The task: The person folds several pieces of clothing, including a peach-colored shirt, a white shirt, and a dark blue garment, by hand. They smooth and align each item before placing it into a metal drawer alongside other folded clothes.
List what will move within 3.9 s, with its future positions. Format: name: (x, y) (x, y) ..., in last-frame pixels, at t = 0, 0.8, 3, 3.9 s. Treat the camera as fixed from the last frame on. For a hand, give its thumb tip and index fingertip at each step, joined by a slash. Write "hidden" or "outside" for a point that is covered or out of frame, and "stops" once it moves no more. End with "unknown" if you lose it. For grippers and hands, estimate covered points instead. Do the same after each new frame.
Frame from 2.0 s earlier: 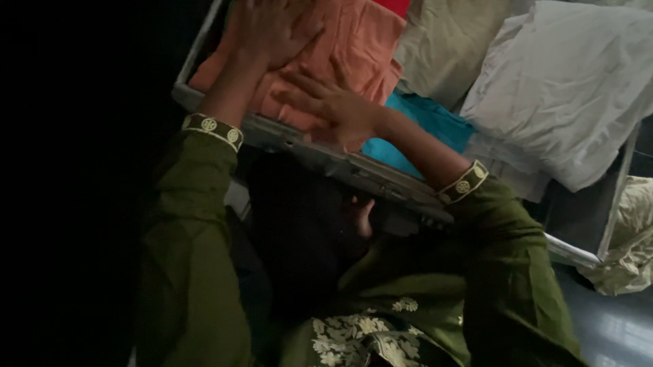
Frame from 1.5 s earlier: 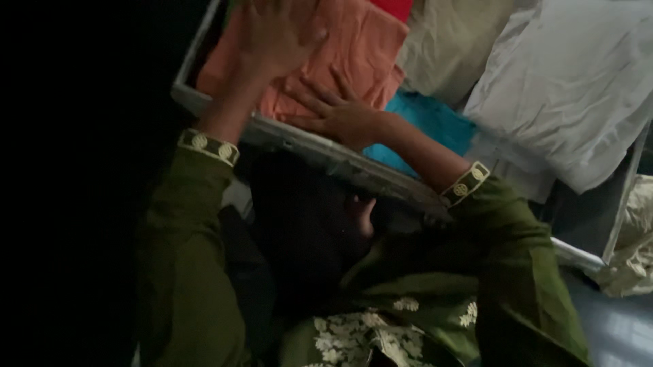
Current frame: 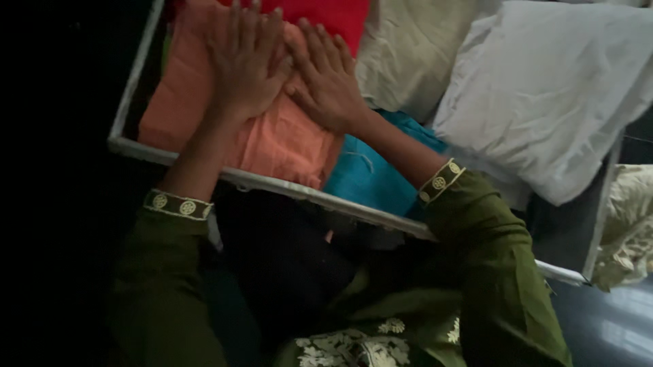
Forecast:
teal folded cloth: (372, 171) (393, 167) (421, 119) (399, 140)
left hand: (290, 63)/(276, 15) (398, 131)/(390, 116) (379, 36)/(374, 26) (379, 94)/(383, 87)
right hand: (287, 90)/(291, 40) (426, 188)/(439, 186) (446, 204)/(432, 203) (399, 160)/(393, 134)

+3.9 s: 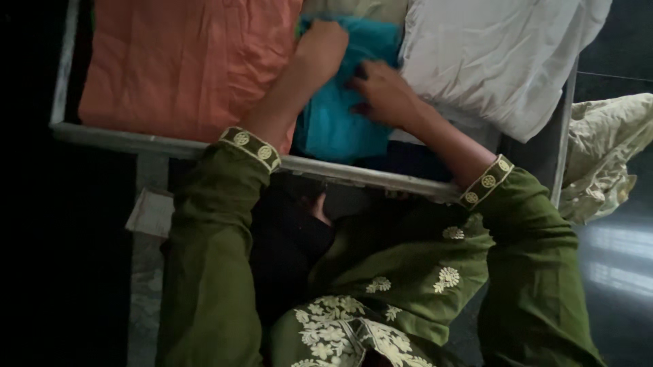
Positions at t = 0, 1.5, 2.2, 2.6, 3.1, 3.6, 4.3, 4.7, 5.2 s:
teal folded cloth: (345, 94) (341, 102) (403, 113) stops
white shirt with buttoned cuff: (495, 56) (495, 56) (485, 61) (479, 64) (476, 69) (461, 68) (473, 69) stops
left hand: (327, 50)/(330, 43) (323, 130)/(325, 110) (360, 71)/(368, 46) (454, 45)/outside (426, 68)/(404, 58) (392, 38)/(374, 41) (430, 94)/(424, 18) (433, 79)/(411, 82) (427, 46)/(422, 57)
right hand: (355, 118)/(346, 91) (335, 163)/(320, 123) unknown

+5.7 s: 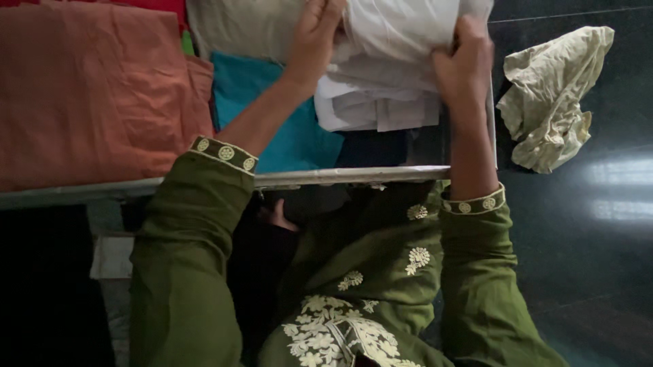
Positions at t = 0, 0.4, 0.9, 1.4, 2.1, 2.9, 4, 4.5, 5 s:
white shirt with buttoned cuff: (400, 25) (397, 26) (391, 17) (403, 24) (403, 9) (411, 36) (263, 41) (257, 41) (248, 40)
off-white folded garment: hidden hidden hidden hidden (385, 45) (385, 45) (385, 45) (391, 33) (394, 27)
left hand: (337, 1)/(351, 3) (360, 56)/(346, 26) (360, 28)/(351, 5) (360, 35)/(343, 47) (343, 1)/(357, 12) (352, 68)/(337, 75) outside unknown
right hand: (441, 49)/(453, 33) (452, 23)/(441, 11) (426, 52)/outside (447, 61)/(464, 46) (469, 38)/(473, 11) (486, 46)/(497, 31) (281, 50)/(265, 28) unknown

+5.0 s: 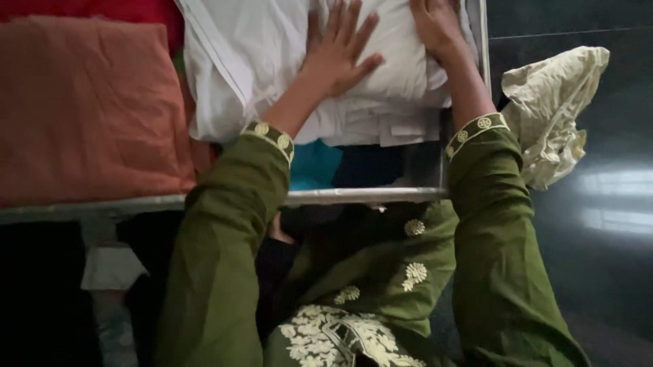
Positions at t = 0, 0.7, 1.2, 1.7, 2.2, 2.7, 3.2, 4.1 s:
off-white folded garment: (383, 51) (384, 43) (384, 43) (396, 45) (419, 39) (406, 48) (327, 20) (213, 57)
left hand: (379, 61)/(373, 17) (363, 92)/(383, 38) (370, 107)/(380, 42) (360, 44)/(373, 17) (364, 31)/(357, 23) (351, 42)/(379, 10) (247, 8)/(257, 5) (146, 65)/(177, 50)
right hand: (412, 1)/outside outside (388, 12)/outside (427, 64)/(424, 24) (390, 103)/(383, 83) (409, 93)/(420, 86) (382, 31)/(379, 10) outside

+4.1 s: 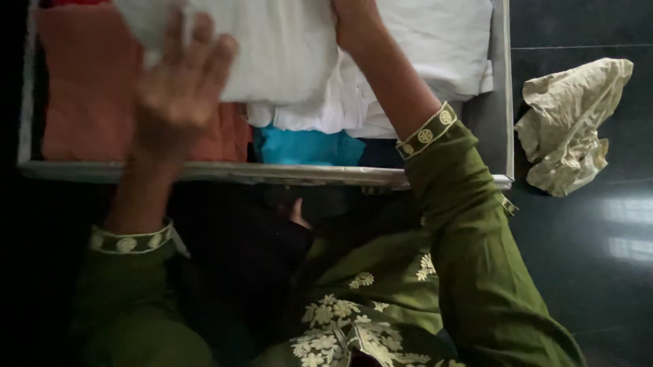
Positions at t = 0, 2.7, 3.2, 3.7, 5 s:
off-white folded garment: (255, 46) (147, 52) stops
smooth white folded shirt: (434, 49) (434, 49) (434, 49) (434, 49) (416, 45)
left hand: (198, 47)/(227, 33) (396, 75)/(399, 33) (393, 74)/(398, 32) (395, 75)/(402, 31) (391, 86)/(397, 38)

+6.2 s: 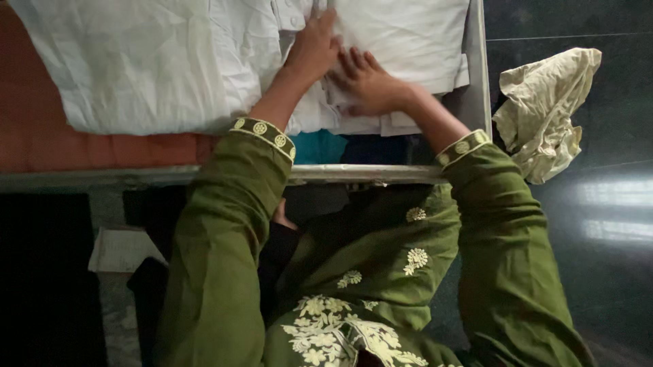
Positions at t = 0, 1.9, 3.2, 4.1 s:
white shirt with buttoned cuff: (255, 56) (255, 56) (255, 56) (282, 54)
smooth white folded shirt: (403, 49) (399, 29) (397, 56) (407, 19)
left hand: (338, 42)/(335, 21) (362, 59)/(330, 6) (350, 82)/(395, 42) (364, 105)/(358, 96)

